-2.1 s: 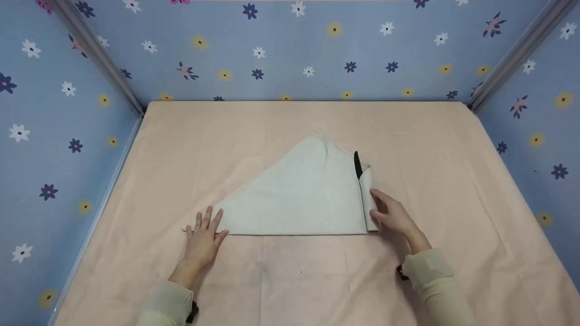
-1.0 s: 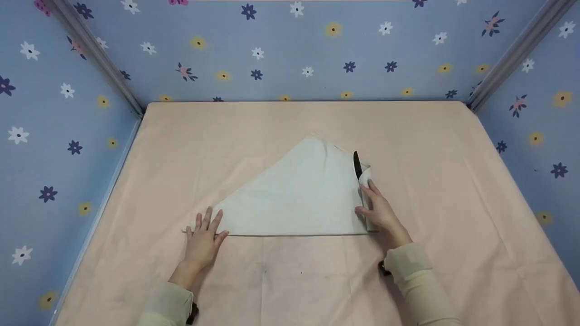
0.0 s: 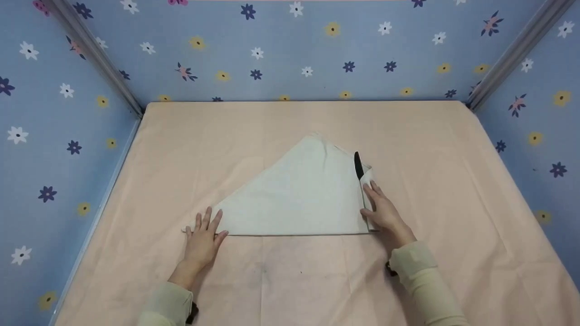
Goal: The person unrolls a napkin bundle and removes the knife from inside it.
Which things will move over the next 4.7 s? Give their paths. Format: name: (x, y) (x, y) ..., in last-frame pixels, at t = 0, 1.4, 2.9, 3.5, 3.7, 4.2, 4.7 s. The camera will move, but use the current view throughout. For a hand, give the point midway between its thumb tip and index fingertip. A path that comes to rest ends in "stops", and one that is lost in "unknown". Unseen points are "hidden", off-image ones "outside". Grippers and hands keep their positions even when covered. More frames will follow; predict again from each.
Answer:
dark metal table knife: (360, 170) (365, 171) (372, 173) stops
right hand: (356, 193) (368, 191) (381, 193) (377, 193) (375, 194) (372, 196) (372, 198)

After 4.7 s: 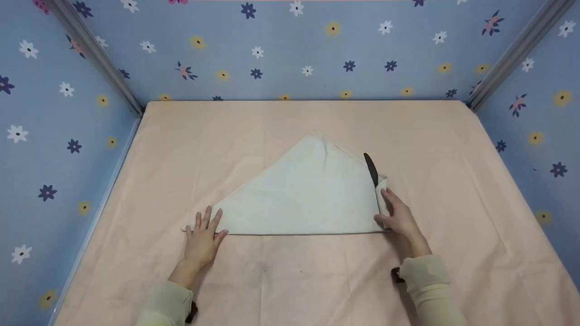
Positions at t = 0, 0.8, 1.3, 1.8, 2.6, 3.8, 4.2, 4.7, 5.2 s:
right hand: (372, 198) (374, 198) (376, 197) (381, 196) (384, 196) (394, 197) (396, 197) (390, 197) (387, 199)

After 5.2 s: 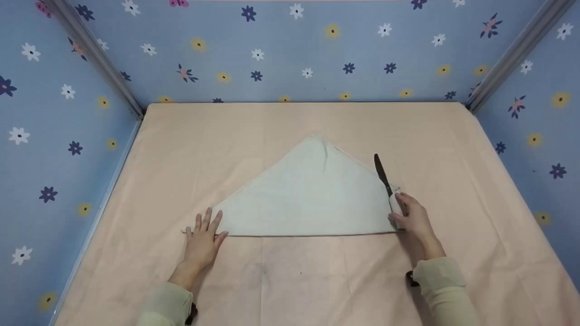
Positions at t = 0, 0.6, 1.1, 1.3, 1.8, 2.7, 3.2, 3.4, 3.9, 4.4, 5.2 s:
right hand: (387, 200) (386, 202) (388, 201) (389, 200) (395, 199) (401, 199) (404, 199) stops

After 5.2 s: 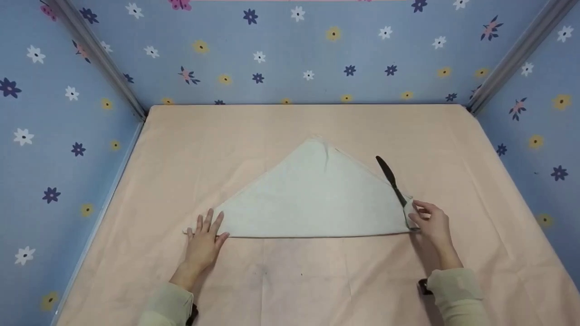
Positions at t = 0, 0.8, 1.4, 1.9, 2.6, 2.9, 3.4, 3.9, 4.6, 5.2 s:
right hand: (406, 203) (403, 207) (406, 207) (409, 205) (414, 204) (418, 204) (425, 207) (424, 206) (417, 208) (415, 211)

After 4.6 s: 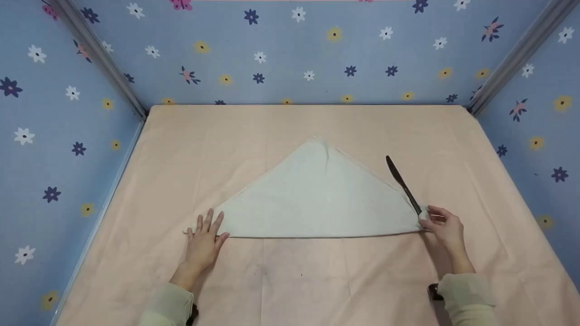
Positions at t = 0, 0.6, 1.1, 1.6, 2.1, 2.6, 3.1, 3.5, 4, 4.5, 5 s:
right hand: (418, 209) (416, 211) (416, 212) (419, 211) (424, 209) (429, 208) (435, 208) (436, 208) (436, 207) (439, 207) (435, 209)

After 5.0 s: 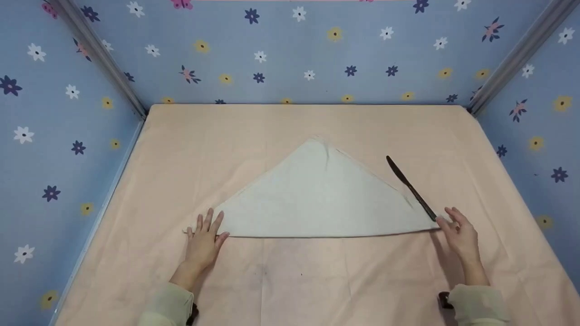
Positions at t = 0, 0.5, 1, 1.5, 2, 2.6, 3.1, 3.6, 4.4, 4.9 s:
right hand: (435, 209) (427, 213) (421, 215) (423, 206) (423, 195) (419, 189) (416, 191) (413, 195) stops

